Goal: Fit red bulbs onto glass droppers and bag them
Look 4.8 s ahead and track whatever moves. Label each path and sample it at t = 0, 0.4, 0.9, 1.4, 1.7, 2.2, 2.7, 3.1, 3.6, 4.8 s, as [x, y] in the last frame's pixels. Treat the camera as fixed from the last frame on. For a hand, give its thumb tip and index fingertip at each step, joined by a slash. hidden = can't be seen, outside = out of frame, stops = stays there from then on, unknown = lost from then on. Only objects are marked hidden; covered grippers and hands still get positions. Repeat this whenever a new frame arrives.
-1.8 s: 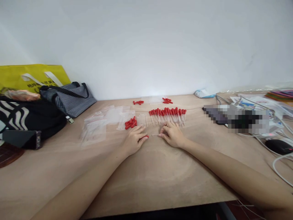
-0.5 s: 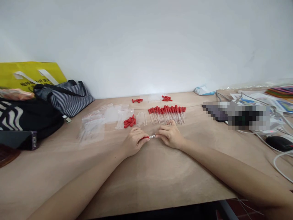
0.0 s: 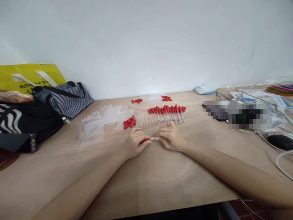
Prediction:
red rubber bulb: [145, 141] [145, 140] [141, 134] [152, 110] hidden hidden hidden hidden hidden hidden
glass dropper tube: [154, 139] [153, 139] [151, 136] [155, 117] hidden hidden hidden hidden hidden hidden
red rubber bulb: hidden hidden hidden hidden [126, 125] [127, 126] [139, 134] [140, 137] [143, 135] [146, 135]
left hand: [150, 140]/[149, 142] [150, 140]/[149, 142] [144, 135]/[144, 134] [135, 129]/[135, 126] [131, 128]/[129, 124] [131, 126]/[129, 125] [136, 135]/[137, 135] [143, 138]/[143, 132] [143, 137]/[145, 134] [145, 136]/[148, 135]
right hand: [157, 138]/[157, 140] [153, 138]/[154, 140] [156, 138]/[154, 136] [156, 116]/[155, 115] [152, 117]/[153, 114] [147, 118]/[149, 120] [147, 119]/[148, 119] [161, 133]/[162, 132] [157, 136]/[154, 136] [160, 133]/[159, 134]

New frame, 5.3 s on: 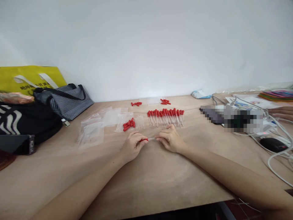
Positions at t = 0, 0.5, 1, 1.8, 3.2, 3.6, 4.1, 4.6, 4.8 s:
red rubber bulb: [144, 141] [144, 141] [145, 142] [161, 113] hidden hidden hidden hidden hidden
glass dropper tube: [152, 139] [153, 139] [152, 141] [162, 120] hidden hidden hidden hidden hidden
glass dropper tube: hidden hidden hidden hidden [148, 125] [155, 136] [154, 138] stops
left hand: [147, 140]/[148, 143] [148, 142]/[148, 144] [148, 142]/[149, 143] [134, 134]/[133, 125] [138, 138]/[137, 138] [145, 145]/[145, 137] [144, 140]/[147, 139] stops
right hand: [158, 139]/[156, 140] [157, 139]/[157, 141] [154, 140]/[153, 143] [163, 116]/[163, 117] [150, 125]/[152, 127] [159, 137]/[162, 136] [157, 137]/[160, 137] [155, 137]/[158, 137] [155, 139]/[157, 139]

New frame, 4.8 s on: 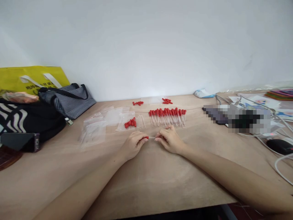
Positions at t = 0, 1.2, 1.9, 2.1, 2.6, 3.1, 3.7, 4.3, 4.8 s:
red rubber bulb: [146, 138] [146, 143] [146, 141] [143, 139] [158, 113] hidden hidden hidden hidden
glass dropper tube: [153, 137] [153, 142] [152, 141] [151, 139] [159, 119] hidden hidden hidden hidden
red rubber bulb: hidden hidden hidden hidden [127, 125] [126, 125] [132, 131] [143, 139] [143, 136]
glass dropper tube: hidden hidden hidden hidden hidden hidden [144, 124] [157, 135] [156, 135]
left hand: [147, 139]/[149, 139] [149, 144]/[150, 145] [148, 141]/[149, 143] [145, 139]/[146, 138] [129, 129]/[127, 123] [127, 127]/[127, 125] [129, 133]/[131, 129] [143, 141]/[145, 135] [145, 137]/[145, 136]
right hand: [157, 139]/[158, 139] [155, 141]/[157, 143] [153, 141]/[153, 142] [157, 140]/[155, 140] [158, 117]/[157, 120] [152, 118]/[153, 117] [146, 123]/[148, 124] [160, 138]/[164, 136] [159, 135]/[162, 136]

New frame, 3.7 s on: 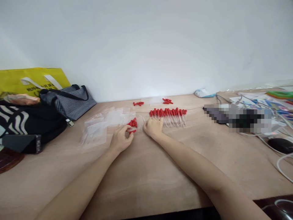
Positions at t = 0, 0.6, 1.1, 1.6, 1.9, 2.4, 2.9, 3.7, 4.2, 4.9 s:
red rubber bulb: [133, 131] [144, 139] [144, 136] [148, 138] [147, 140] [149, 144] [148, 144] [142, 136] [147, 114] [143, 115]
glass dropper tube: [145, 124] [158, 135] [157, 135] [155, 137] [155, 139] [156, 142] [155, 143] [151, 138] [148, 121] [147, 121]
left hand: [130, 133]/[132, 130] [145, 141]/[146, 136] [146, 137]/[146, 136] [149, 138]/[151, 138] [151, 141]/[151, 142] [152, 145]/[152, 146] [152, 145]/[152, 147] [145, 138]/[147, 131] [129, 128]/[128, 123] [126, 125]/[126, 120]
right hand: [146, 123]/[149, 124] [161, 138]/[165, 136] [160, 135]/[163, 136] [158, 137]/[161, 138] [157, 139]/[161, 140] [158, 140]/[162, 141] [155, 142]/[159, 143] [155, 139]/[156, 140] [149, 120]/[149, 119] [142, 121]/[145, 123]

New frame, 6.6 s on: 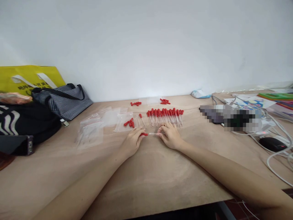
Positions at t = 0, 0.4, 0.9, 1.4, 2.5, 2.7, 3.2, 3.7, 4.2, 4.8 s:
red rubber bulb: [144, 134] [145, 136] [144, 140] [146, 142] [142, 136] [148, 118] [146, 114] stops
glass dropper tube: [154, 134] [152, 135] [152, 138] [153, 140] [151, 136] [153, 124] hidden hidden hidden [149, 122]
red rubber bulb: [126, 123] [126, 123] [126, 123] [126, 123] [126, 123] [126, 124] [126, 124] [124, 121] [132, 125] [144, 138]
glass dropper tube: hidden hidden hidden hidden hidden hidden hidden hidden [152, 124] [155, 144]
left hand: [144, 135]/[147, 135] [146, 137]/[149, 136] [147, 141]/[148, 141] [148, 142]/[150, 144] [145, 137]/[145, 134] [134, 129]/[132, 120] [126, 126]/[129, 122] [125, 124]/[125, 120] [132, 128]/[133, 124] [146, 141]/[148, 135]
right hand: [158, 134]/[159, 134] [156, 135]/[157, 137] [156, 137]/[157, 139] [156, 137]/[155, 139] [155, 137]/[155, 138] [155, 127]/[155, 127] [145, 121]/[145, 121] [141, 122]/[141, 122] [156, 125]/[156, 125] [159, 143]/[161, 137]

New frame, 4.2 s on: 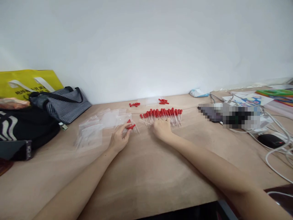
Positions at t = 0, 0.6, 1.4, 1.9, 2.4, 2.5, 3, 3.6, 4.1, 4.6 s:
red rubber bulb: [130, 127] [143, 140] [145, 138] [145, 143] [145, 142] [144, 142] [142, 140] [143, 144] [141, 139] [144, 114]
glass dropper tube: [151, 125] [154, 144] [153, 137] [153, 141] [153, 140] [153, 139] [151, 139] [151, 142] [149, 140] [146, 120]
left hand: [130, 130]/[132, 125] [145, 142]/[147, 136] [146, 139]/[148, 138] [148, 143]/[148, 145] [148, 143]/[148, 149] [148, 143]/[148, 148] [147, 141]/[147, 144] [149, 144]/[149, 146] [144, 139]/[144, 131] [129, 130]/[128, 125]
right hand: [155, 125]/[155, 126] [158, 144]/[160, 137] [157, 137]/[159, 138] [157, 139]/[159, 141] [159, 137]/[158, 139] [159, 137]/[159, 139] [156, 140]/[158, 143] [154, 142]/[156, 144] [153, 141]/[151, 141] [145, 120]/[146, 119]

